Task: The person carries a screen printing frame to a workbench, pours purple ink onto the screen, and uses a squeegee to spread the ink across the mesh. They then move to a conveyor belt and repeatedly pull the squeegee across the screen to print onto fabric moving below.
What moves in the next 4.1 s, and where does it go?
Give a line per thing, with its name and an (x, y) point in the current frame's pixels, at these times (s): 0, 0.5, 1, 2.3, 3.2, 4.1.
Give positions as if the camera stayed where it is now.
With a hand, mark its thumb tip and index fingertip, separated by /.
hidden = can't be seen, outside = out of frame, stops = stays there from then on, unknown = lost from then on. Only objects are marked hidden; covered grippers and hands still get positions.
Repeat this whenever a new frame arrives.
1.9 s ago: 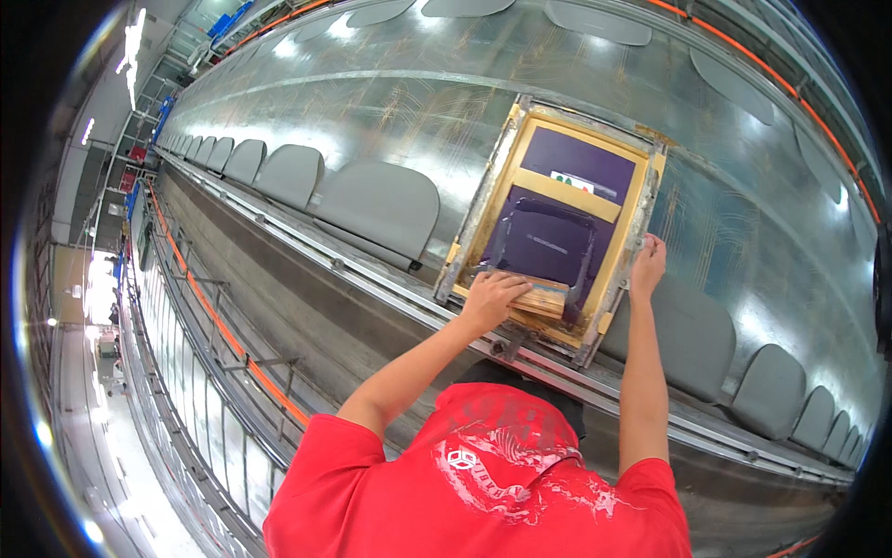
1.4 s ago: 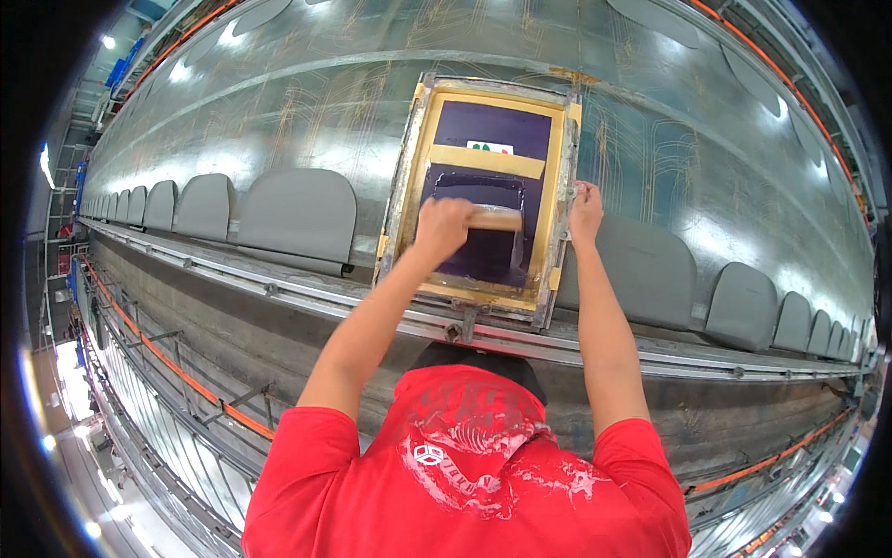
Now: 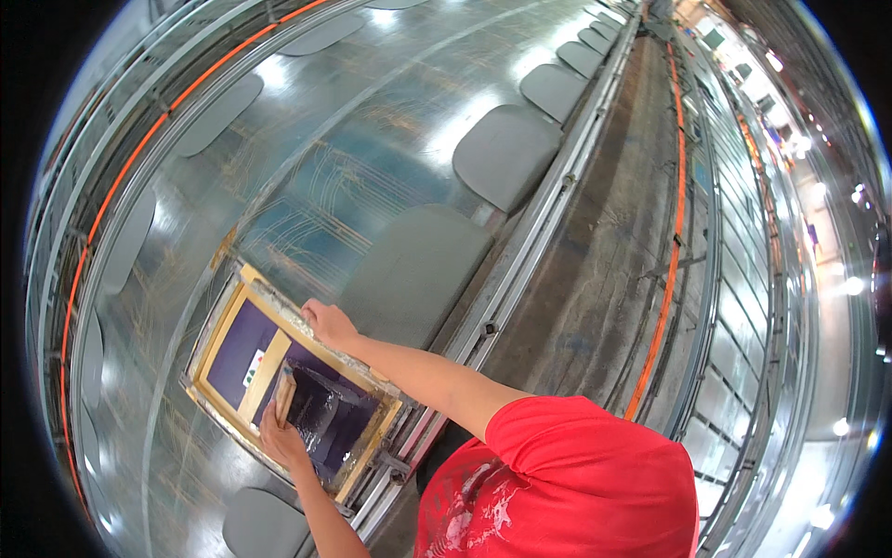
screen printing frame with purple mesh: (290, 386) (291, 381) (287, 381) (310, 373) stops
wooden squeegee: (284, 398) (281, 398) (338, 430) (375, 435) (359, 424) (325, 401)
left hand: (284, 426)/(277, 405) (279, 429)/(271, 410) (336, 455)/(328, 437) (384, 459)/(364, 437) (358, 443)/(350, 423) (321, 423)/(316, 402)
right hand: (305, 310)/(307, 310) (302, 307)/(305, 309) (305, 308)/(306, 308) (337, 269)/(335, 269) stops

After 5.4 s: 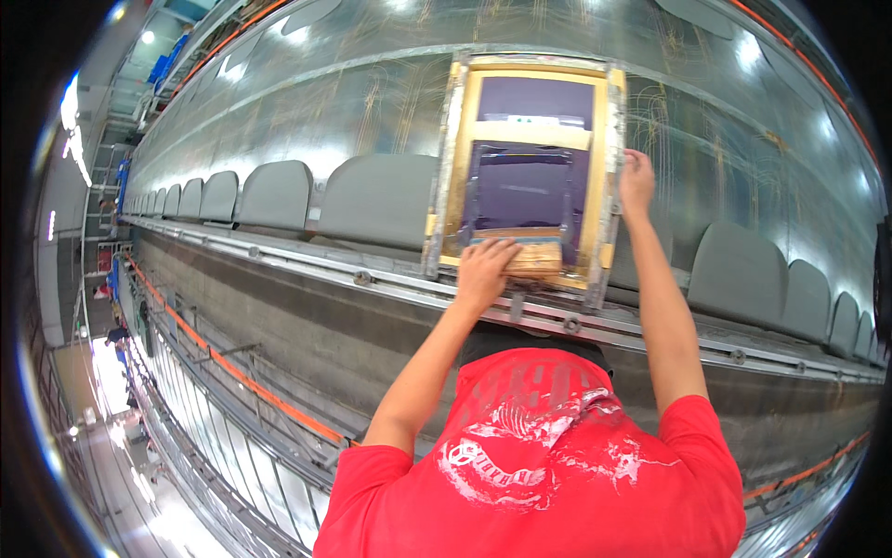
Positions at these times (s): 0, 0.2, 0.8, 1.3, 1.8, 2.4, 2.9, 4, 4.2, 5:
screen printing frame with purple mesh: (527, 173) (459, 167) (468, 165) (472, 163) (474, 165) (465, 164) (479, 168) (394, 166) (366, 167) (351, 177)
wooden squeegee: (519, 257) (447, 246) (433, 259) (451, 164) (439, 244) (449, 217) (477, 219) (370, 241) (335, 242) (330, 182)
left hand: (501, 268)/(520, 245) (425, 260)/(441, 238) (403, 268)/(420, 251) (420, 175)/(439, 157) (408, 251)/(430, 231) (431, 224)/(447, 206) (461, 224)/(473, 207) (358, 251)/(367, 234) (325, 251)/(333, 235) (316, 193)/(327, 179)
right hand: (632, 155)/(629, 151) (554, 145)/(551, 144) (542, 151)/(542, 149) (544, 148)/(543, 147) (548, 152)/(545, 150) (559, 147)/(559, 146) (580, 147)/(580, 145) (478, 135)/(479, 132) (443, 142)/(445, 140) (423, 149)/(428, 148)

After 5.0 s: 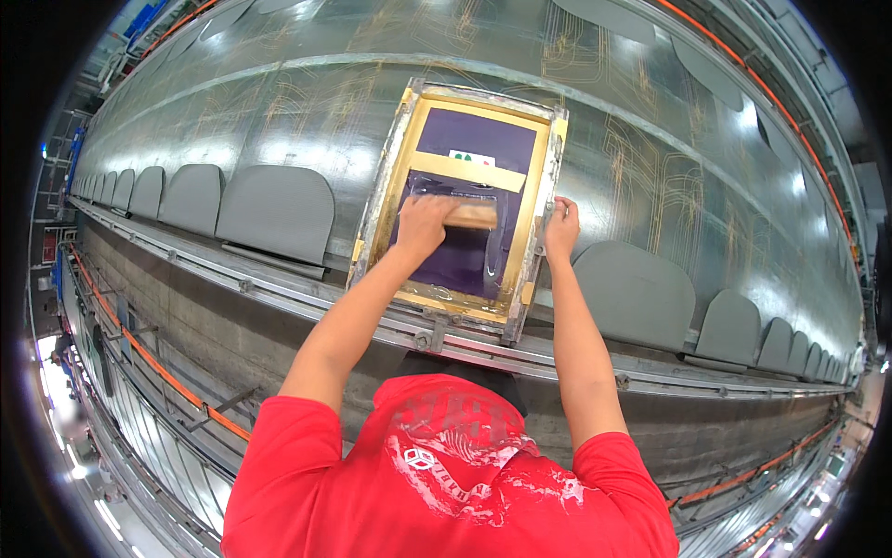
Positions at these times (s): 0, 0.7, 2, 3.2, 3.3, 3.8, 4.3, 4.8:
screen printing frame with purple mesh: (463, 206) (470, 204) (363, 161) (309, 173) (310, 171) (312, 172) (312, 172) (298, 160)
wooden squeegee: (459, 213) (454, 254) (344, 241) (297, 163) (297, 166) (297, 175) (297, 174) (261, 225)
left hand: (436, 221)/(455, 208) (433, 253)/(454, 239) (333, 255)/(342, 238) (279, 170)/(293, 160) (279, 174)/(293, 164) (281, 185)/(294, 172) (283, 182)/(298, 170) (252, 233)/(259, 215)
right hand: (562, 205)/(560, 203) (566, 204)/(564, 201) (453, 148)/(457, 143) (387, 152)/(390, 152) (387, 151)/(391, 152) (391, 153)/(394, 154) (393, 152)/(396, 151) (364, 126)/(369, 126)

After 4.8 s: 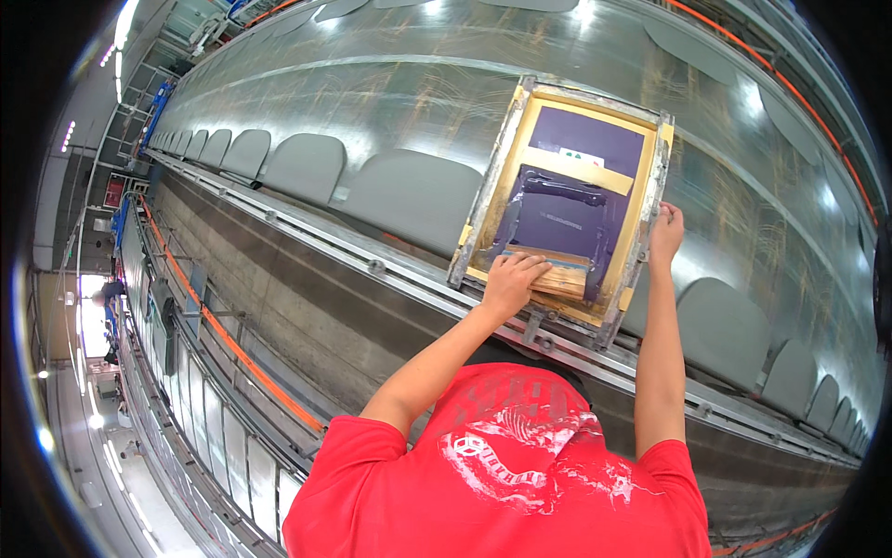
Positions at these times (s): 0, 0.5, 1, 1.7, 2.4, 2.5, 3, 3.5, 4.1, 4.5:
screen printing frame with purple mesh: (569, 206) (463, 173) (469, 175) (467, 174) (470, 173) (467, 175) (417, 148) (342, 136) (357, 137) (348, 142)
wooden squeegee: (545, 275) (430, 235) (456, 168) (457, 176) (466, 168) (452, 201) (383, 210) (318, 190) (328, 151) (319, 178)
left hand: (525, 279)/(545, 263) (414, 244)/(432, 225) (438, 172)/(454, 164) (437, 180)/(455, 172) (445, 172)/(466, 165) (435, 199)/(454, 190) (366, 218)/(379, 204) (300, 198)/(312, 183) (317, 152)/(327, 146) (310, 181)/(321, 170)
right hand: (663, 206)/(659, 204) (557, 171)/(557, 169) (563, 174)/(563, 174) (560, 174)/(561, 175) (561, 174)/(562, 174) (561, 172)/(562, 173) (498, 137)/(502, 140) (392, 121)/(397, 122) (410, 134)/(417, 135) (409, 125)/(416, 128)

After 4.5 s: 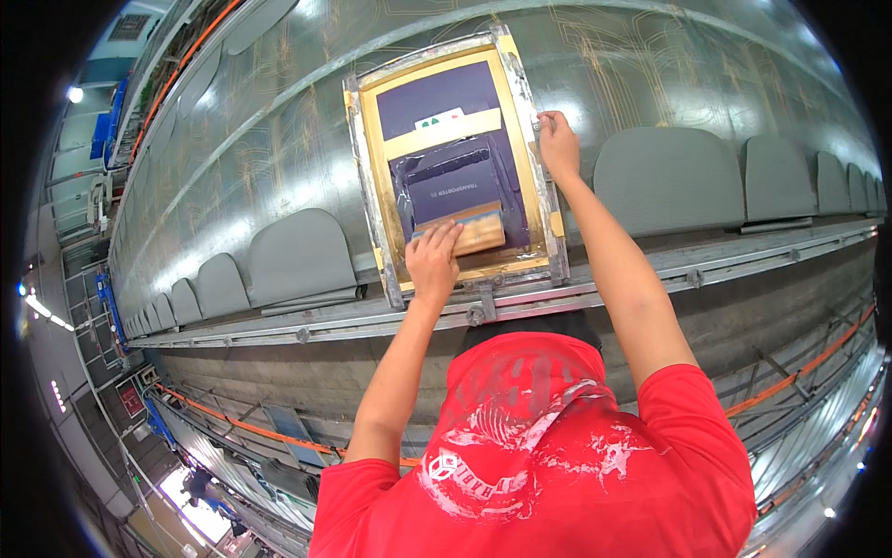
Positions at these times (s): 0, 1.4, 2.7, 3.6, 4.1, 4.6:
screen printing frame with purple mesh: (452, 167) (447, 164) (451, 160) (448, 157) (451, 160) (332, 187)
wooden squeegee: (461, 233) (472, 247) (460, 223) (453, 211) (465, 236) (344, 267)
left hand: (444, 244)/(458, 222) (457, 269)/(463, 238) (440, 234)/(455, 211) (433, 221)/(448, 200) (449, 248)/(462, 225) (336, 283)/(337, 263)
right hand: (543, 114)/(543, 114) (547, 90)/(544, 87) (551, 109)/(550, 108) (551, 108)/(549, 108) (553, 104)/(551, 103) (404, 123)/(408, 123)

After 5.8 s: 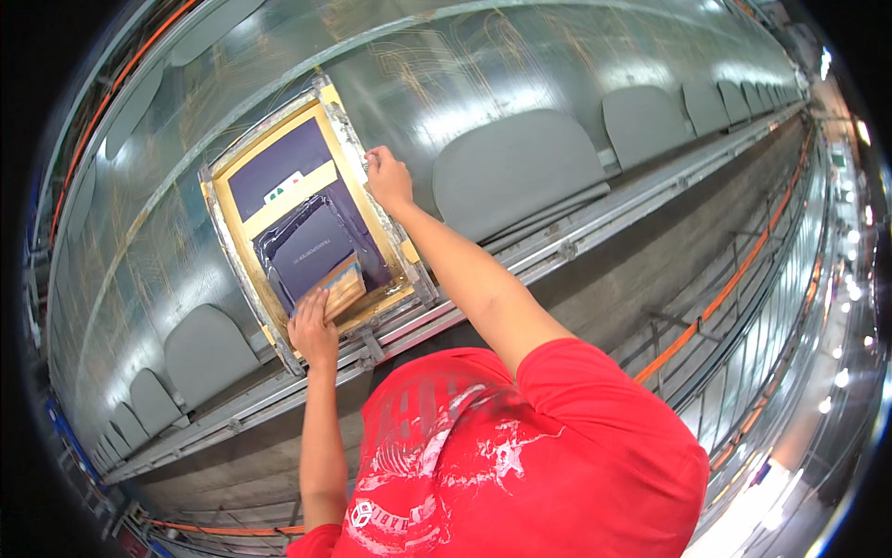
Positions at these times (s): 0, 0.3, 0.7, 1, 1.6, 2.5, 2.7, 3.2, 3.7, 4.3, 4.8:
wooden squeegee: (333, 292) (320, 282) (316, 271) (295, 239) (338, 299) (341, 316) (343, 333) (300, 256) (305, 266) (295, 245) (343, 301)
left hand: (319, 321)/(323, 294) (306, 309)/(309, 281) (301, 289)/(305, 266) (281, 267)/(284, 243) (330, 324)/(329, 299) (337, 346)/(333, 317) (333, 357)/(334, 329) (289, 275)/(293, 251) (297, 285)/(301, 264) (287, 264)/(292, 241) (332, 318)/(334, 295)
right hand: (370, 157)/(371, 157) (369, 158)/(369, 158) (368, 159)/(369, 159) (366, 159)/(368, 160) (367, 150)/(370, 149) (370, 156)/(369, 156) (368, 160)/(369, 159) (367, 159)/(369, 159) (373, 158)/(375, 158) (376, 153)/(378, 154) (379, 141)/(380, 137)

